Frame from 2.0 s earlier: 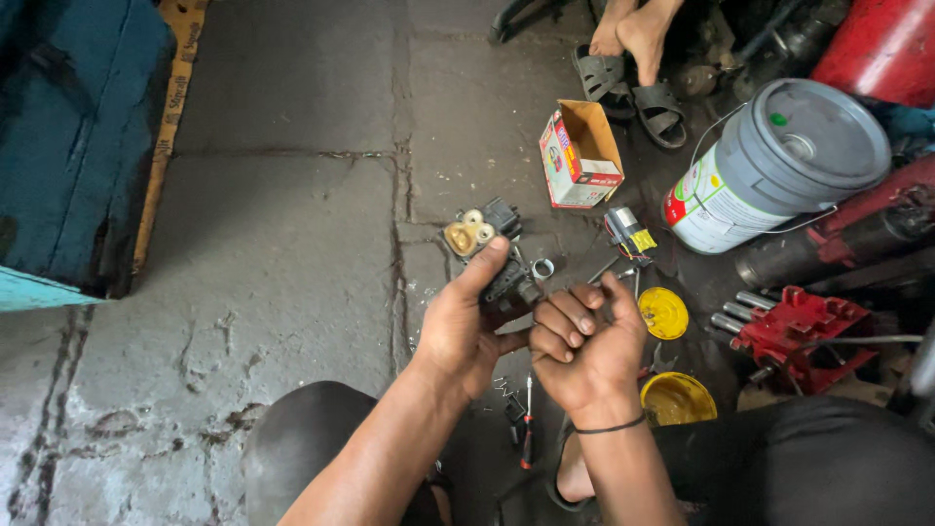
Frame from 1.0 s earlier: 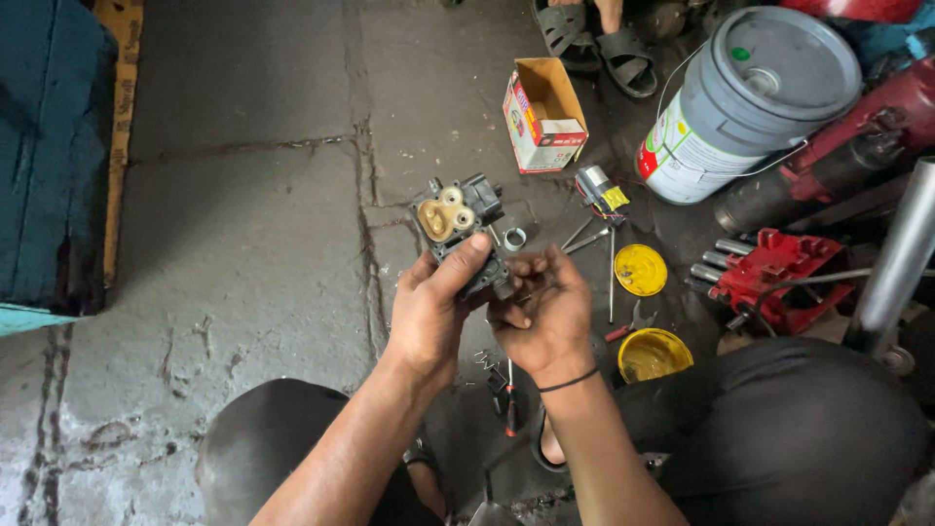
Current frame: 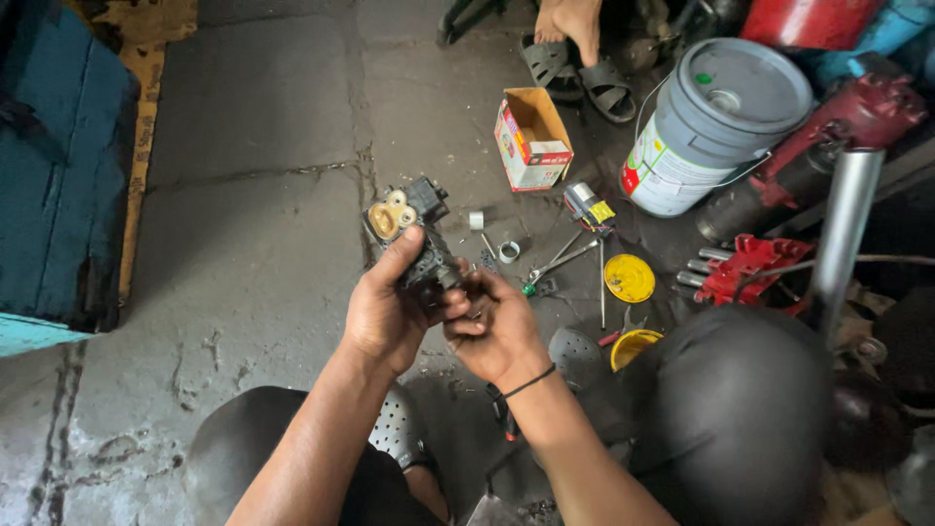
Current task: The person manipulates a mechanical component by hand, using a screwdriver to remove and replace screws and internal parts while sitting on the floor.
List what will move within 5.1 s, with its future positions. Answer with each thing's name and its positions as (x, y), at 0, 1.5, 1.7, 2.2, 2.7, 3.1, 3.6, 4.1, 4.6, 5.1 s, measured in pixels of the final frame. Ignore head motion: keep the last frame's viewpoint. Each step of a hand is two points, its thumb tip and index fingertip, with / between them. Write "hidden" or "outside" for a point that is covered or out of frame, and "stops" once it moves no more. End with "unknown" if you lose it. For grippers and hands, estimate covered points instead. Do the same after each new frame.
black mechanical assembly with cream gears: (413, 241) (394, 225) (394, 225) (407, 233) (426, 247) (423, 237) (401, 237) (406, 234) (419, 231) (426, 231)
left hand: (409, 230)/(442, 254) (398, 212)/(417, 231) (400, 213)/(419, 236) (420, 222)/(434, 240) (437, 237)/(447, 251) (432, 224)/(441, 234) (410, 227)/(423, 244) (419, 223)/(425, 241) (432, 219)/(438, 243) (443, 223)/(446, 245)
right hand: (480, 268)/(467, 272) (797, 194)/(679, 34) (792, 165)/(700, 13) (795, 112)/outside (866, 91)/outside (761, 135)/outside (617, 179)/(597, 106) (516, 213)/(503, 203) (515, 220)/(510, 220) (509, 228)/(494, 226)

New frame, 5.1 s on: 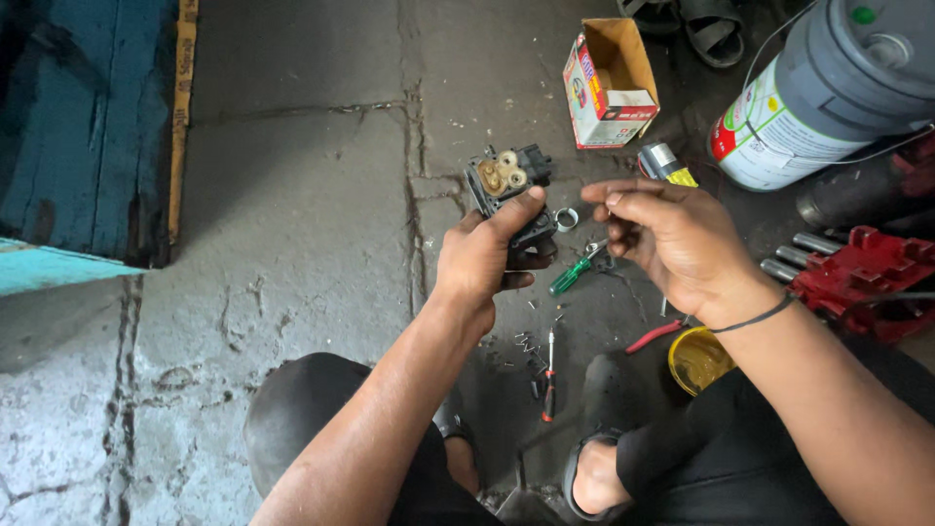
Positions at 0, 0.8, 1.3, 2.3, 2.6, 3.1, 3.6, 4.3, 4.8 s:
black mechanical assembly with cream gears: (510, 197) (521, 203) (543, 207) (509, 203) (509, 202) (516, 200) (500, 207) (498, 208) (501, 215)
small metal screw: hidden (593, 235) (580, 227) (547, 233) (560, 226) hidden hidden hidden hidden
left hand: (534, 192)/(530, 215) (531, 195)/(533, 222) (562, 213)/(551, 228) (538, 218)/(511, 232) (535, 210)/(516, 221) (546, 216)/(521, 220) (479, 192)/(523, 215) (469, 188)/(521, 207) (489, 197)/(521, 223)
right hand: (613, 202)/(592, 197) (614, 230)/(597, 223) (592, 228)/(588, 216) (550, 241)/(564, 227) (572, 234)/(570, 224) (560, 236)/(555, 236) (641, 188)/(631, 159) (640, 177)/(633, 162) (583, 245)/(569, 230)

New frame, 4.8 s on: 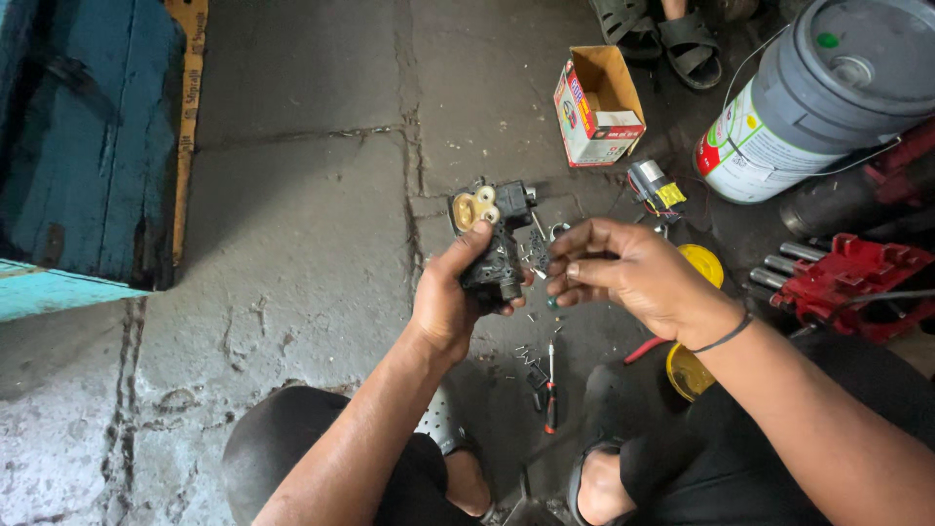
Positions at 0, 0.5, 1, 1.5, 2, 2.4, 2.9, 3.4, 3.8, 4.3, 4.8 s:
black mechanical assembly with cream gears: (491, 241) (519, 235) (525, 238) (527, 239) (515, 231) (521, 236) (522, 238) (528, 237) (523, 236) (532, 241) (524, 240)
small metal screw: hidden (559, 235) (554, 241) (551, 248) (536, 249) (551, 251) (552, 257) (556, 256) (556, 242) (558, 257) (553, 257)
left hand: (480, 224)/(511, 248) (542, 267)/(531, 251) (549, 271)/(534, 255) (551, 274)/(531, 261) (541, 265)/(523, 255) (550, 274)/(510, 262) (551, 279)/(507, 267) (553, 283)/(506, 263) (547, 270)/(524, 258) (550, 290)/(517, 267) (553, 282)/(507, 263)
right hand: (570, 268)/(557, 253) (584, 248)/(570, 240) (573, 244)/(570, 234) (568, 248)/(568, 238) (573, 256)/(548, 241) (565, 253)/(563, 242) (562, 262)/(564, 249) (567, 263)/(566, 258) (582, 238)/(570, 246) (574, 262)/(574, 262) (562, 264)/(571, 268)

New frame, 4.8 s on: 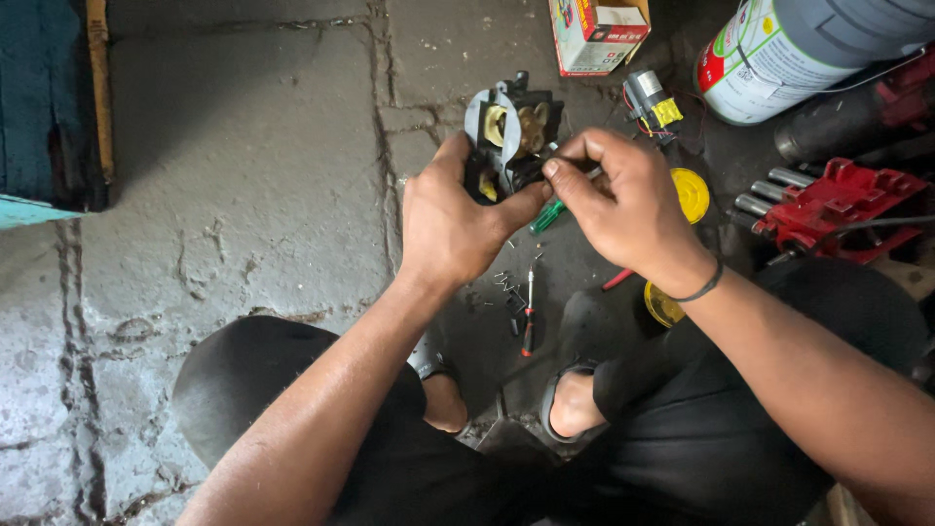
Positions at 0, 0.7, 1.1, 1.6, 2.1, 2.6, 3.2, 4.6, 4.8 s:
black mechanical assembly with cream gears: (511, 140) (497, 119) (494, 66) (494, 77) (503, 75) (502, 75) (497, 66) (432, 79) (434, 84)
red and black screwdriver: (529, 320) (529, 320) (529, 320) (529, 320) (534, 326) (536, 325) (541, 320) (630, 81) (630, 89)
left hand: (544, 189)/(490, 169) (530, 161)/(493, 165) (532, 92)/(518, 110) (535, 97)/(519, 117) (541, 98)/(518, 121) (542, 92)/(521, 113) (537, 79)/(523, 107) (467, 116)/(440, 101) (468, 121)/(439, 108)
right hand: (553, 170)/(562, 177) (533, 211)/(550, 205) (532, 316)/(530, 305) (519, 327)/(526, 328) (525, 317)/(535, 321) (520, 318)/(532, 331) (514, 310)/(516, 318) (619, 136)/(635, 105) (615, 137)/(632, 110)

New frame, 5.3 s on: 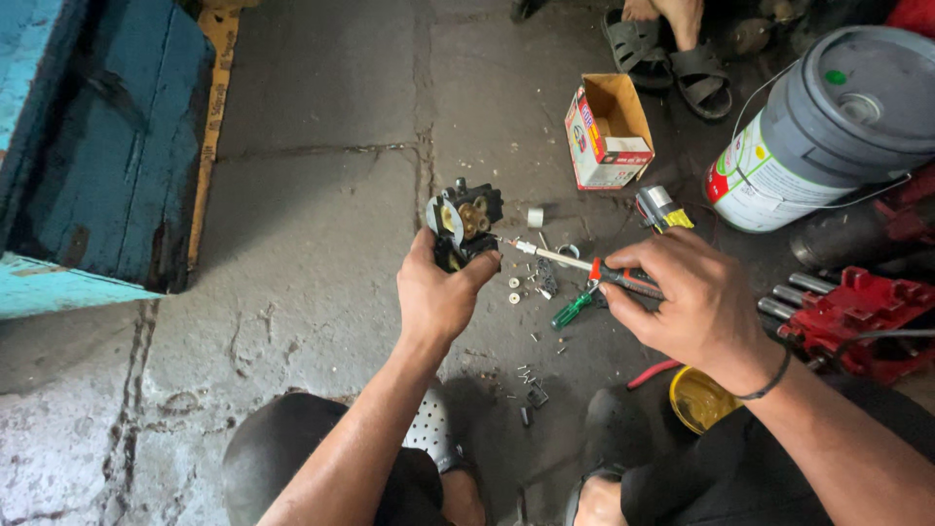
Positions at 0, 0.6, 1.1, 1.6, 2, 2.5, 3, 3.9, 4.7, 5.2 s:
black mechanical assembly with cream gears: (465, 224) (466, 226) (460, 225) (454, 225) (450, 226) (444, 228) stops
red and black screwdriver: (596, 269) (592, 273) (587, 268) (580, 265) (576, 272) (571, 273) (570, 259) stops
left hand: (492, 256)/(463, 239) (493, 257)/(458, 250) (489, 257)/(454, 248) (484, 256)/(453, 244) (482, 257)/(445, 245) (476, 256)/(444, 246) stops
right hand: (608, 283)/(619, 264) (607, 290)/(622, 248) (615, 268)/(626, 239) (614, 279)/(628, 251) (619, 302)/(626, 263) (623, 284)/(623, 254) (642, 266)/(634, 253) (635, 272)/(630, 238) (642, 263)/(622, 256) (617, 287)/(621, 273)

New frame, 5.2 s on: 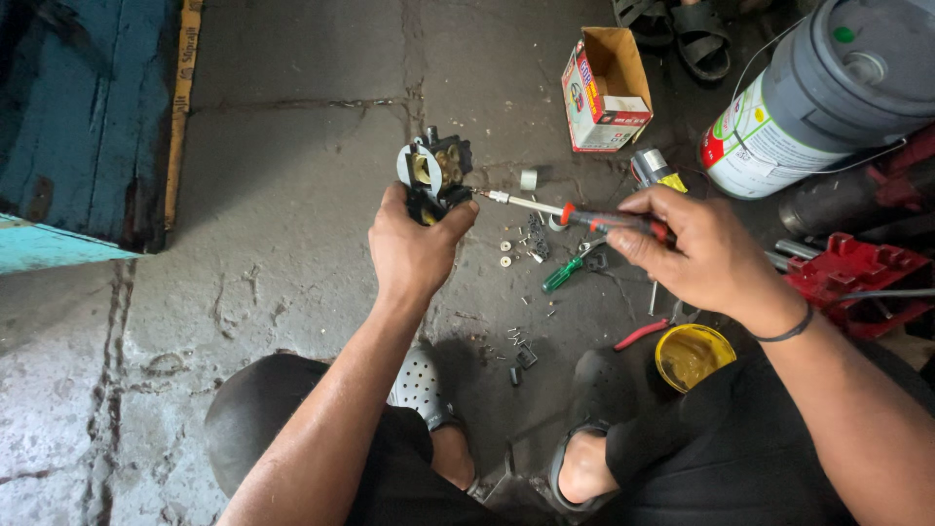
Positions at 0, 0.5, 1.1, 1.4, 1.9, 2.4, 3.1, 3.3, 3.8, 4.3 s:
black mechanical assembly with cream gears: (434, 175) (438, 176) (438, 177) (438, 176) (443, 180) (452, 180) (461, 187) (462, 187) (463, 189) (458, 194)
red and black screwdriver: (567, 213) (569, 211) (572, 210) (571, 208) (572, 225) (581, 233) (589, 240) (589, 240) (590, 248) (575, 266)
left hand: (470, 207)/(431, 201) (473, 208)/(435, 202) (475, 209)/(437, 201) (474, 208)/(437, 201) (478, 211)/(434, 198) (486, 214)/(442, 205) (494, 222)/(449, 211) (491, 222)/(448, 212) (486, 226)/(443, 207) (488, 230)/(433, 183)
right hand: (616, 236)/(619, 224) (618, 243)/(632, 210) (626, 237)/(637, 206) (621, 232)/(640, 186) (627, 228)/(617, 246) (606, 233)/(608, 236) (593, 265)/(618, 233) (596, 255)/(613, 236) (588, 266)/(608, 245) (572, 283)/(584, 255)

